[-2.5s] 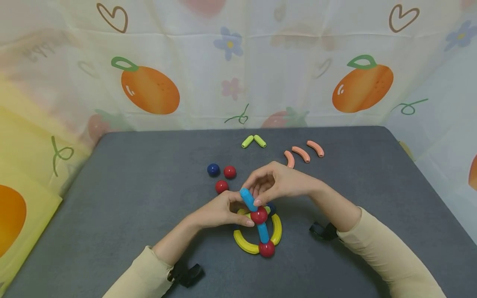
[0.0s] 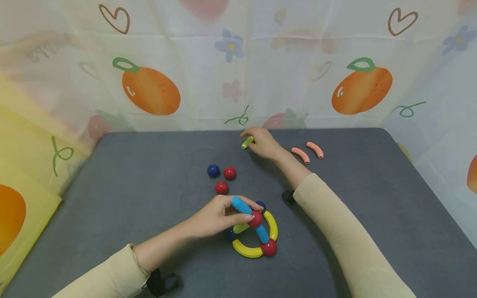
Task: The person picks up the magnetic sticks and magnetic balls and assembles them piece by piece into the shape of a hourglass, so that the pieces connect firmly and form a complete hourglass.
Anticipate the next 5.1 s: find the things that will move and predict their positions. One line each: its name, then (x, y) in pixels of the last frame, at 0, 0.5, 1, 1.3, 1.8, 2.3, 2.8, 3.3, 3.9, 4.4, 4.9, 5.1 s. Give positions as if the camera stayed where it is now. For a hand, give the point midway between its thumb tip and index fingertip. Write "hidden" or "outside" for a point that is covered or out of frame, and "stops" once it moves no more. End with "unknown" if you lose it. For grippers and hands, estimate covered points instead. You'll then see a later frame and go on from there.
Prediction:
lime green magnetic stick: (247, 142) (245, 144) (246, 147) (245, 147) (245, 131) (259, 164) (261, 195) (261, 200) stops
right hand: (240, 140) (239, 141) (241, 146) (239, 146) (239, 133) (254, 161) (257, 192) (257, 199) (256, 186) (230, 174) (215, 178) (212, 180)

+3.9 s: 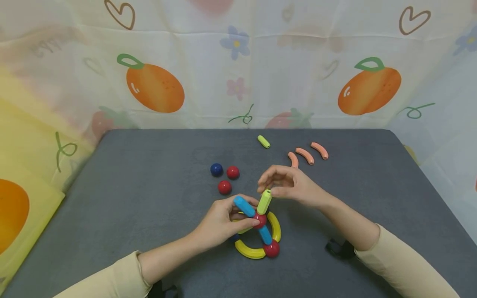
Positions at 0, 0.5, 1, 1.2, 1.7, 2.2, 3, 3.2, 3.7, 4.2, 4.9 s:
red magnetic ball: (225, 188) (225, 188) (225, 188) (225, 188) (224, 188) (223, 191) (221, 182) (222, 177) (233, 184) (234, 192) (235, 191)
left hand: (255, 213) (255, 213) (254, 214) (254, 215) (255, 214) (254, 214) (255, 213) (255, 213) (256, 213) (253, 208) (245, 193)
right hand: (260, 187) (234, 174) (218, 177) (215, 180) (213, 186) (214, 191) (214, 182) (216, 175) (228, 180) (229, 189) (236, 159)

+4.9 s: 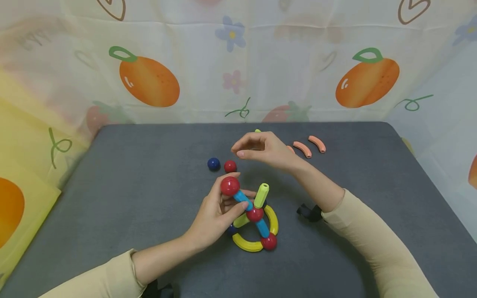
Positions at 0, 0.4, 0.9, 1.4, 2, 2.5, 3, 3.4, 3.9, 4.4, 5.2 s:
red magnetic ball: (230, 167) (230, 167) (230, 166) (230, 166) (230, 165) (236, 155) (246, 148) (260, 151) (270, 169) (269, 179) (270, 180)
right hand: (232, 154) (225, 159) (219, 164) (221, 165) (221, 164) (227, 156) (239, 148) (253, 151) (264, 170) (265, 174) (284, 139)

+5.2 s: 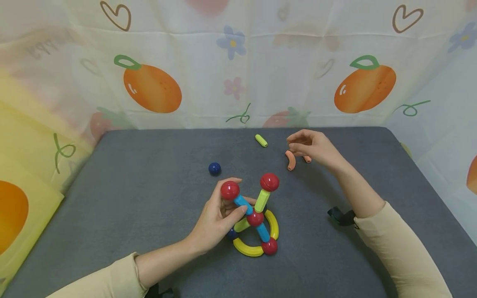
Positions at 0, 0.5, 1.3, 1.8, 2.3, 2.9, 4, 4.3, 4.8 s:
pink curved magnetic stick: (291, 161) (291, 161) (290, 159) (288, 162) (280, 161) (259, 162) (243, 174) stops
right hand: (284, 143) (286, 146) (283, 154) (280, 160) (270, 160) (254, 161) (236, 173) (235, 173) (239, 175)

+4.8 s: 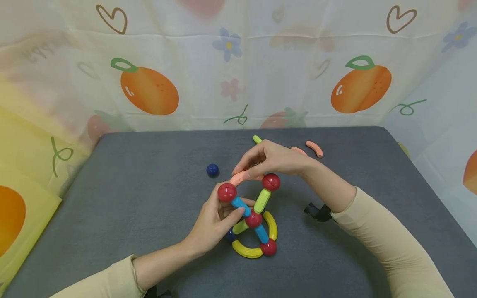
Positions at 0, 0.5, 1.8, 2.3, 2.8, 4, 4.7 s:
magnetic structure with yellow ring base: (253, 232) (253, 232) (253, 231) (251, 228) (249, 225) (246, 222) (247, 222)
lime green magnetic stick: (262, 201) (262, 200) (260, 200) (256, 196) (250, 192) (245, 189) (246, 189)
red magnetic ball: (227, 193) (227, 193) (226, 193) (222, 194) (217, 195) stops
red magnetic ball: (271, 182) (271, 182) (269, 180) (262, 175) (253, 172) (246, 169) (246, 168)
pink curved magnetic stick: (241, 177) (241, 176) (242, 176) (237, 175) (230, 173) (223, 173) (222, 174)
left hand: (239, 199) (242, 202) (250, 207) (248, 204) (238, 192) (231, 189) (231, 189)
right hand: (236, 175) (236, 174) (232, 170) (244, 154) (258, 142) (257, 133) (253, 138)

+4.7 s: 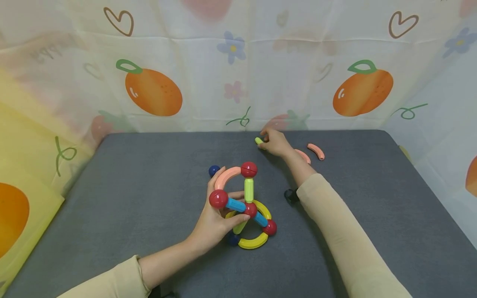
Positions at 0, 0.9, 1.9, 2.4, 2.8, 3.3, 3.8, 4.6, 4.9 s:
lime green magnetic stick: (260, 142) (263, 144) (268, 162) (267, 185) (261, 202) (261, 206) stops
right hand: (255, 139) (258, 143) (261, 162) (261, 188) (255, 206) (255, 211) (258, 210) (241, 163) (225, 165)

